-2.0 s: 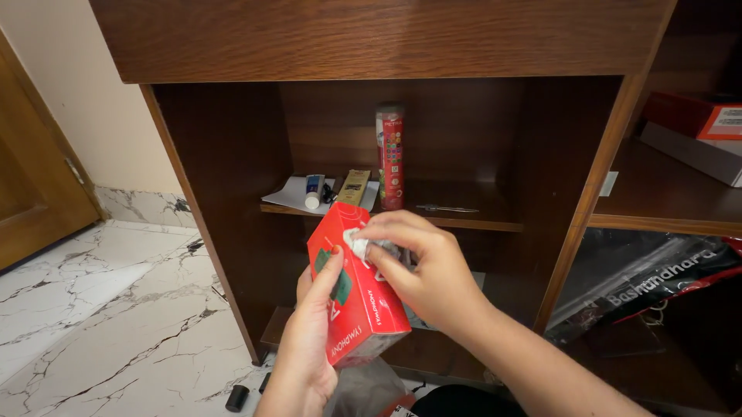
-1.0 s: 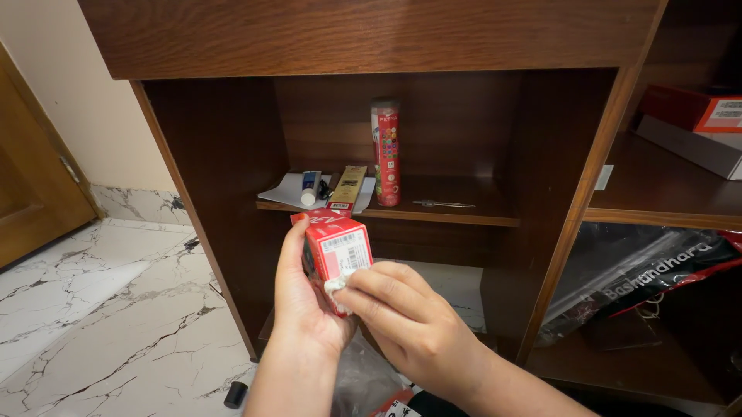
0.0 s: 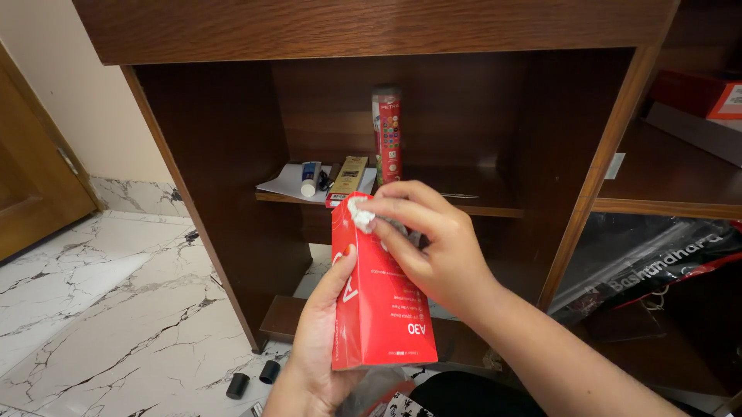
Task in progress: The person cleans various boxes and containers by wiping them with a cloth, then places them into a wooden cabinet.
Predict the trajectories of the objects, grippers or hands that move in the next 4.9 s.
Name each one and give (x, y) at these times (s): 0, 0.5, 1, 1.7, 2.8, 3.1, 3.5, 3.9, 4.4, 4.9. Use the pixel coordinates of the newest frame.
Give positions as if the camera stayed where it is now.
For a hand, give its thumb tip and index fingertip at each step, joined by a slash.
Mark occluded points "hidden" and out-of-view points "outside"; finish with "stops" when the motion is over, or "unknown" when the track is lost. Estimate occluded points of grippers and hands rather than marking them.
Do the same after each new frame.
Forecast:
red Symphony A30 phone box: (380, 290) (375, 304) (372, 311) (337, 268) (684, 242) outside outside outside outside outside
crumpled white wiping cloth: (363, 215) (439, 203) (423, 228) (405, 307) (545, 393) outside outside outside outside outside
orange box with barcode label: (700, 95) (700, 95) (700, 95) (700, 95) (700, 95) (700, 95) (700, 95) (700, 95) (699, 91) outside
left hand: (347, 253)/(385, 251) (356, 298)/(379, 277) (366, 335)/(371, 267) (310, 257)/(338, 239) (659, 324)/(662, 178) outside outside outside (693, 113)/(683, 108) outside
right hand: (371, 226)/(365, 206) (435, 189)/(422, 184) (418, 221)/(403, 218) (387, 282)/(372, 288) (547, 377)/(519, 369) outside/(722, 288) outside outside outside outside

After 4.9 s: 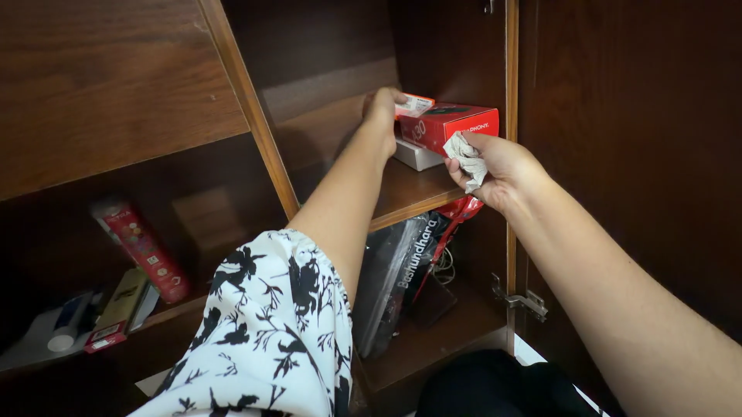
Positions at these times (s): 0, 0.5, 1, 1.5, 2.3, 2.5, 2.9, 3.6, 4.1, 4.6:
red Symphony A30 phone box: (448, 127) (450, 128) (410, 130) (407, 123) (414, 119) (413, 120) (416, 121) (414, 113) (402, 105) (407, 114)
crumpled white wiping cloth: (466, 160) (465, 166) (436, 146) (449, 165) (454, 165) (452, 169) (450, 172) (449, 167) (448, 171) (443, 166)
orange box with barcode label: (410, 107) (403, 93) (403, 99) (393, 94) (394, 91) (390, 94) (394, 97) (396, 92) (400, 82) (406, 76)
left hand: (403, 97)/(407, 99) (378, 77)/(391, 91) (398, 89)/(404, 96) (406, 127)/(383, 110) (420, 101)/(384, 107) (416, 111)/(367, 109) (416, 115)/(370, 117) (437, 116)/(372, 90) (417, 103)/(376, 84) (422, 101)/(397, 84)
right hand: (466, 133)/(457, 141) (465, 138)/(455, 149) (437, 135)/(428, 137) (451, 146)/(440, 148) (454, 146)/(442, 152) (451, 149)/(439, 153) (451, 151)/(438, 157) (452, 149)/(442, 156) (448, 150)/(437, 156) (441, 143)/(435, 148)

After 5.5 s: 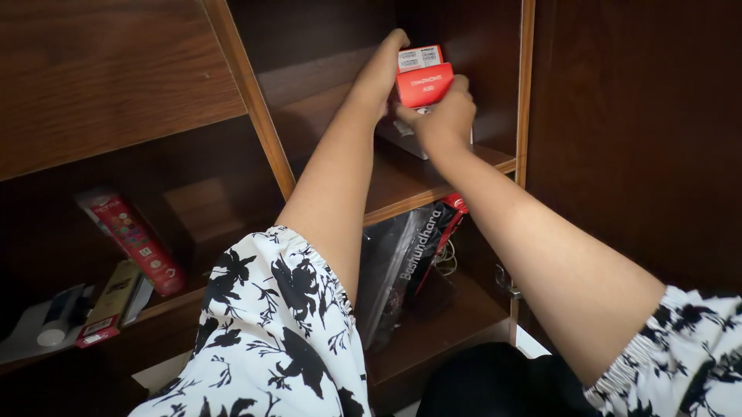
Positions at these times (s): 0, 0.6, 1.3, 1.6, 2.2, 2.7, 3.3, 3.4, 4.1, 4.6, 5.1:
red Symphony A30 phone box: (423, 86) (457, 42) (402, 71) (404, 75) (357, 105) stops
crumpled white wiping cloth: (415, 116) (460, 82) (420, 96) (443, 87) (326, 224) (218, 373) outside outside outside outside outside
orange box with barcode label: (417, 59) (420, 102) (415, 101) (418, 103) (382, 121) stops
left hand: (408, 36)/(420, 57) (400, 75)/(401, 93) (398, 81)/(381, 71) (395, 86)/(370, 71) (316, 230)/(307, 205) (197, 372)/(200, 349) outside outside outside outside outside
right hand: (397, 110)/(442, 87) (441, 66)/(493, 28) (421, 101)/(427, 79) (434, 90)/(444, 78) (341, 226)/(331, 207) (193, 368)/(184, 346) outside outside/(215, 416) outside outside outside

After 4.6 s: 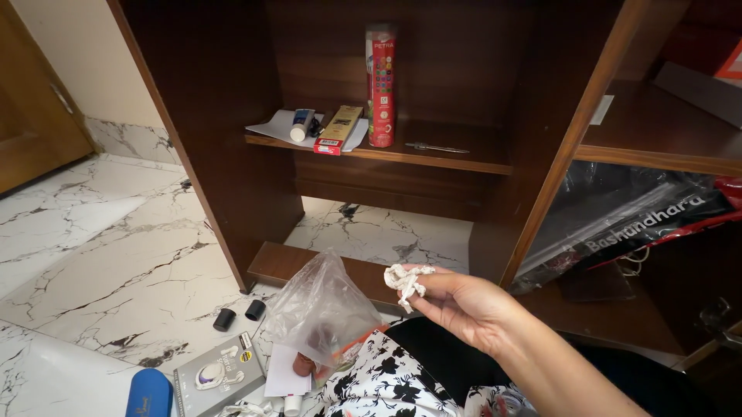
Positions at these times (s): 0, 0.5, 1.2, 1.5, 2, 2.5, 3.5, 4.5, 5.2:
crumpled white wiping cloth: (406, 283) (411, 284) (395, 283) (408, 287) (411, 241) (335, 285) (314, 231) hidden hidden
white and green wireless headset box: hidden hidden (339, 278) (354, 232) (310, 256) (313, 262) (330, 309) (310, 291) (291, 278)
left hand: (163, 393)/(128, 360) (93, 333)/(78, 337) (344, 242)/(295, 248) (248, 210)/(320, 220) (231, 227)/(299, 210) (244, 234)/(305, 221) (331, 301)/(308, 184) (234, 263)/(295, 237) (267, 288)/(304, 249)
right hand: (419, 276)/(404, 272) (424, 277)/(408, 272) (352, 296)/(372, 279) (406, 235)/(385, 247) (423, 228)/(404, 215) (340, 298)/(330, 272) (346, 229)/(322, 207) (361, 260)/(349, 259) (356, 282)/(341, 283)

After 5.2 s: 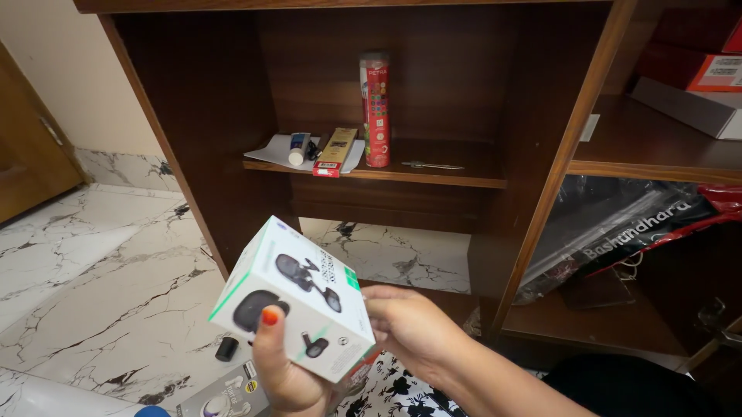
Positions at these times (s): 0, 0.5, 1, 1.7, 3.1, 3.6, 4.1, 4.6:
crumpled white wiping cloth: hidden hidden (360, 293) (384, 312) (338, 236) (346, 213) (412, 177) (405, 242)
white and green wireless headset box: (296, 299) (295, 297) (283, 262) (284, 267) (344, 289) (363, 283) (323, 230) (325, 239)
left hand: (272, 310)/(306, 269) (299, 316)/(298, 273) (268, 253)/(248, 270) (213, 256)/(268, 220) (298, 248)/(335, 233) (315, 235)/(343, 212) (238, 208)/(297, 171) (262, 213)/(307, 181)
right hand: (359, 299)/(344, 301) (348, 309)/(332, 301) (332, 323)/(335, 271) (395, 246)/(374, 270) (345, 246)/(328, 216) (349, 215)/(339, 191) (412, 173)/(404, 159) (393, 259)/(386, 235)

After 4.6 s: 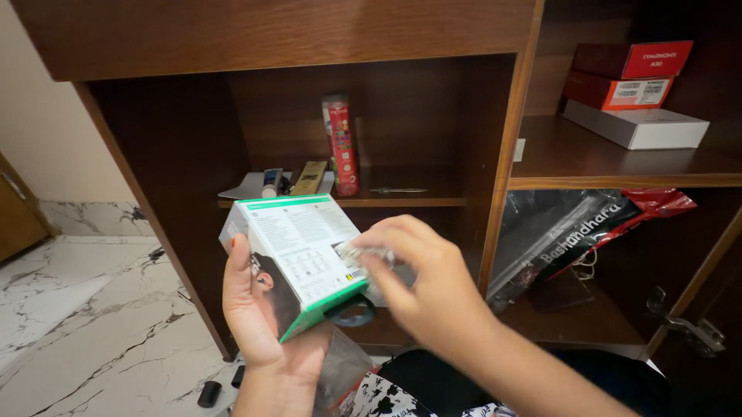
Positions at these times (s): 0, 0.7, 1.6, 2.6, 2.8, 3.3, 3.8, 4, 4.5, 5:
crumpled white wiping cloth: (366, 257) (401, 309) (356, 347) (324, 295) (255, 321) (313, 242) (287, 273) (292, 248) (270, 302) (304, 295)
white and green wireless headset box: (297, 261) (295, 312) hidden hidden hidden hidden hidden hidden hidden hidden
silver-gray earbuds box: outside outside outside (218, 311) (294, 281) (302, 297) (286, 287) (288, 287) (284, 278) (274, 277)
left hand: (237, 241)/(279, 209) (227, 298)/(284, 272) outside (237, 372)/(163, 302) (306, 340)/(234, 280) (341, 354)/(260, 269) (320, 335)/(237, 272) (320, 342)/(243, 275) (309, 332)/(224, 275) (311, 324)/(216, 274)
right hand: (357, 273)/(349, 252) (396, 309)/(390, 299) (362, 338)/(355, 337) (323, 302)/(313, 286) (276, 330)/(263, 310) (333, 257)/(321, 239) (312, 280)/(300, 263) (310, 264)/(295, 248) (298, 308)/(284, 296) (318, 304)/(305, 292)

